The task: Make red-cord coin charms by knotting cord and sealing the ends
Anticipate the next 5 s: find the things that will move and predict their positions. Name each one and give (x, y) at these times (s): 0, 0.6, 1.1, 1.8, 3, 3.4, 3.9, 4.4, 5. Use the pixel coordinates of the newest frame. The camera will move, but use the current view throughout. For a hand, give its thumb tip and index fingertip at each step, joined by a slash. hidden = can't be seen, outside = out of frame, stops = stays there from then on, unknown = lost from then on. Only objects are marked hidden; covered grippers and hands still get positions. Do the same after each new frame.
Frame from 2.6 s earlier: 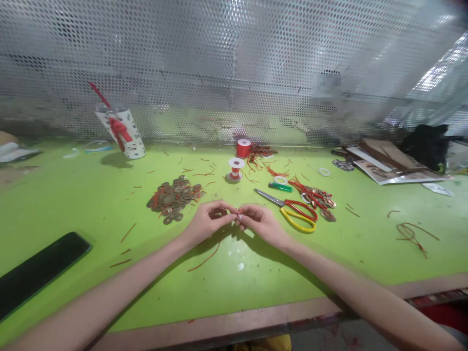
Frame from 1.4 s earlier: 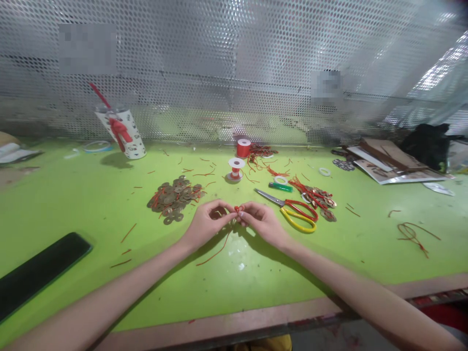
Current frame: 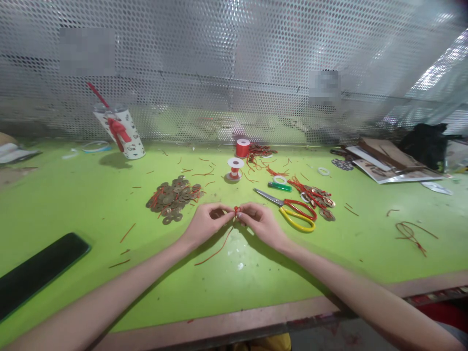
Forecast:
left hand: (237, 214)/(236, 215) (235, 211)/(231, 213) (232, 207)/(226, 207) (237, 209)/(232, 208) (236, 210)/(231, 217) (232, 205)/(229, 212) (229, 202)/(226, 209) stops
right hand: (237, 214)/(237, 217) (237, 214)/(236, 216) (237, 214)/(234, 215) (235, 215)/(233, 216) (234, 220)/(229, 217) (236, 218)/(233, 221) (235, 218)/(235, 222) (238, 215)/(237, 222) (237, 221)/(237, 226)

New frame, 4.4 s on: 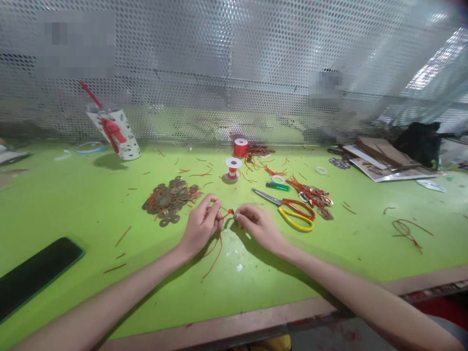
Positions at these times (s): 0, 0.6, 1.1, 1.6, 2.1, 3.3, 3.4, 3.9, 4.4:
red-cord coin charm: (231, 214) (232, 217) (234, 214) (242, 220) (246, 207) (239, 206) (235, 209) stops
left hand: (223, 201)/(221, 210) (225, 202)/(222, 210) (235, 214)/(229, 219) (240, 217)/(231, 226) (233, 211)/(226, 217) (234, 210)/(234, 218) (236, 213)/(232, 219) (233, 210)/(230, 218) (232, 209)/(231, 217)
right hand: (236, 216)/(236, 223) (235, 221)/(235, 227) (237, 216)/(238, 225) (242, 208)/(246, 226) (248, 215)/(244, 208) (242, 207)/(238, 199) (238, 212)/(233, 204) (241, 207)/(243, 212) (243, 201)/(244, 213)

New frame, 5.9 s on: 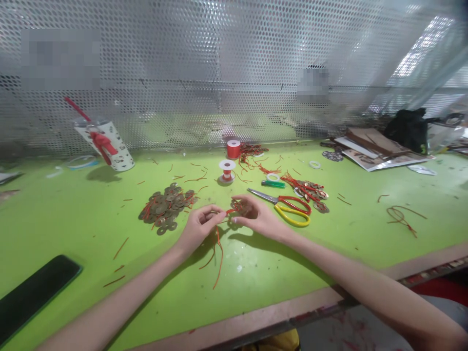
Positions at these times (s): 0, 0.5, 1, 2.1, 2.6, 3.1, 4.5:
red-cord coin charm: (237, 210) (238, 211) (238, 212) (232, 213) (240, 207) (240, 205) (247, 199)
right hand: (231, 221)/(231, 200) (232, 220)/(237, 205) (231, 223)/(236, 204) (235, 218)/(235, 216) (244, 197)/(242, 202) (242, 200)/(239, 198) (250, 192)/(246, 189)

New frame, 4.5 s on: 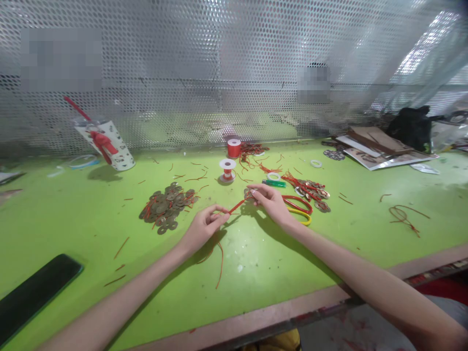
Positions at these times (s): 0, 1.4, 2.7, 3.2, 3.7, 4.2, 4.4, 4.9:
red-cord coin charm: (247, 198) (247, 196) (240, 204) stops
left hand: (233, 214)/(229, 217) (239, 228)/(236, 218) (232, 219)/(230, 219) (230, 219)/(230, 223) (228, 220)/(229, 223) (228, 220)/(228, 223) (228, 219)/(228, 223) (232, 216)/(231, 220)
right hand: (250, 191)/(246, 188) (250, 190)/(247, 187) (243, 197)/(239, 195) (238, 214)/(236, 219) (237, 223)/(239, 223) (241, 220)/(242, 223) (241, 220)/(242, 223) (241, 216)/(238, 216)

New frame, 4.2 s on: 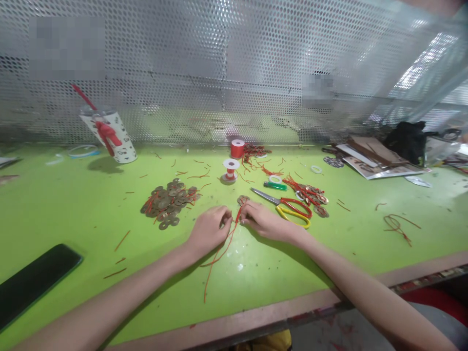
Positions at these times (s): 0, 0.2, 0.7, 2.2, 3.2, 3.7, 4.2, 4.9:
left hand: (229, 219)/(230, 222) (229, 218)/(229, 222) (235, 216)/(233, 219) (237, 218)/(237, 221) (233, 217)/(238, 217) (233, 220)/(237, 219) (233, 220)/(235, 219) (234, 210)/(235, 211)

